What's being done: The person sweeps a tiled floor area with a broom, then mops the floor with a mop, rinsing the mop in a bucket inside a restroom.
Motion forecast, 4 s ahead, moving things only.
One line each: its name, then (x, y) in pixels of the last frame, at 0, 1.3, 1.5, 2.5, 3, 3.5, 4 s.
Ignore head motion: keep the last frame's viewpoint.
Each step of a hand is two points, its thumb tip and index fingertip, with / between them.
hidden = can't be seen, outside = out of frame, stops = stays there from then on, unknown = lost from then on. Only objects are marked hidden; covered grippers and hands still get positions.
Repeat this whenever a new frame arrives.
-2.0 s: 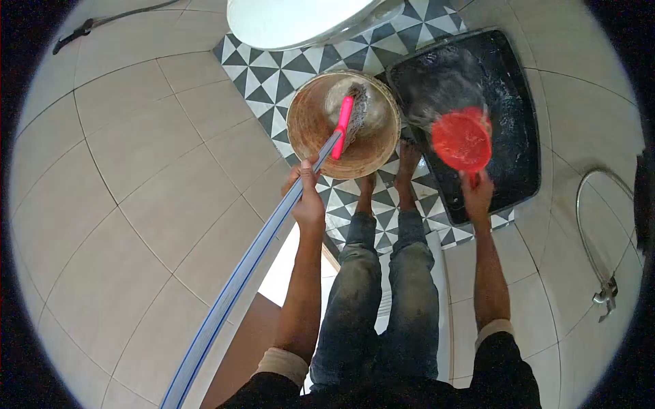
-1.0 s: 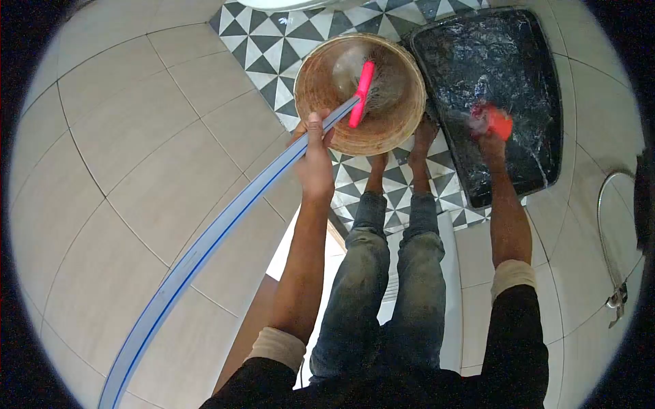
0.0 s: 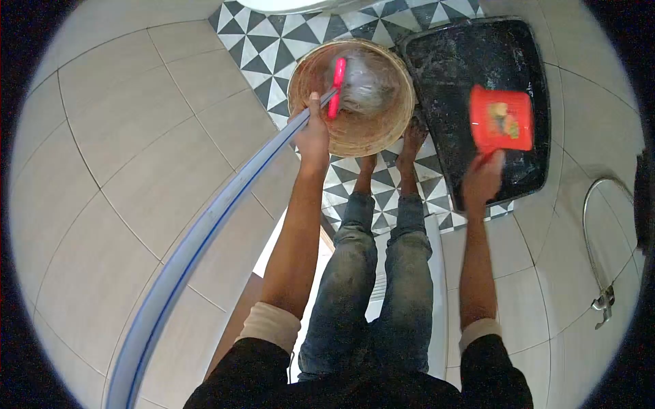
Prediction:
mop with pink head and blue handle: (337, 89) (315, 122) (326, 120) (311, 102) (327, 120) (343, 160) (350, 120)
red plastic water dipper: (501, 121) (467, 84) (444, 71) stops
left hand: (314, 93)/(319, 100) (354, 67)/(345, 70) (390, 115)/(380, 103) (277, 207)/(282, 199) (312, 130)/(356, 139) (318, 121)/(338, 100) (342, 109)/(346, 96)
right hand: (484, 153)/(493, 150) (430, 177)/(447, 160) (302, 302)/(273, 293) (391, 206)/(404, 192) (419, 318)/(439, 293) (437, 397)/(446, 376) (371, 225)/(395, 182)

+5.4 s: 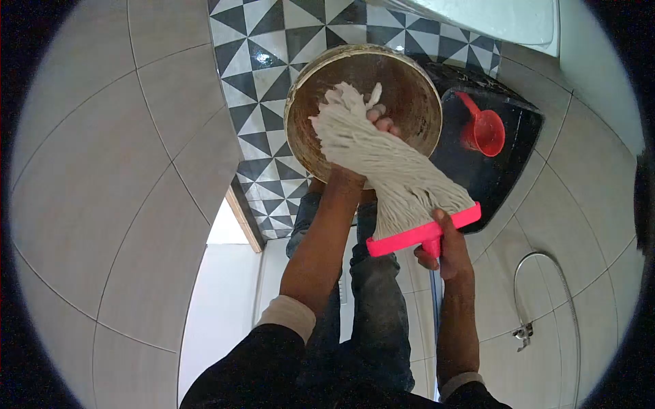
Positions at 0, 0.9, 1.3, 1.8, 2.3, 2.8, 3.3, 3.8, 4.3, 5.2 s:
mop with pink head and blue handle: (424, 230) (464, 241) (417, 217) (421, 225) (418, 255) (407, 251) (395, 227) (496, 286) (515, 296) (459, 303)
stained paint bucket: (363, 112) (363, 112) (363, 112) (363, 112) (363, 112) (363, 112) (363, 112) (364, 114) (324, 100) (326, 84)
left hand: (334, 106)/(372, 97) (353, 162)/(379, 138) (352, 186)/(391, 150) (372, 171)/(403, 166) (379, 193)/(410, 197) (369, 150)/(377, 147) (355, 139)/(345, 115) (413, 184)/(404, 161) (371, 139)/(354, 114) (303, 135)/(311, 124)
right hand: (438, 209)/(421, 223) (455, 235)/(454, 234) (403, 217)/(406, 210) (405, 223)/(405, 234) (416, 251)/(411, 275) (424, 252)/(421, 290) (414, 215)/(397, 265) (526, 271)/(483, 289) (537, 285)/(512, 299) (460, 303)/(446, 304)

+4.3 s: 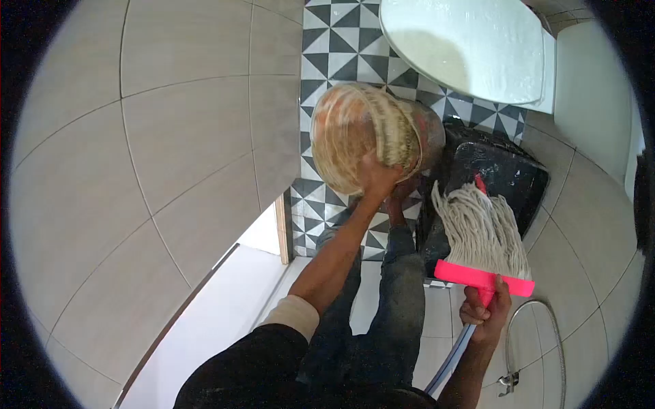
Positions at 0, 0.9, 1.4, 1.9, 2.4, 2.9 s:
mop with pink head and blue handle: (484, 278) (438, 275) (450, 262) (458, 278) (465, 292) (466, 307)
stained paint bucket: (375, 138) (378, 130) (377, 132) (353, 94) (346, 73) (322, 99)
left hand: (398, 164)/(390, 146) (355, 159)/(362, 154) (354, 168)/(361, 160) (343, 151)/(347, 133) (319, 151)/(329, 128) (310, 141)/(303, 135)
right hand: (505, 273)/(481, 278) (437, 271)/(428, 279) (446, 261)/(442, 266) (453, 279)/(451, 282) (454, 294)/(453, 300) (459, 309)/(455, 312)

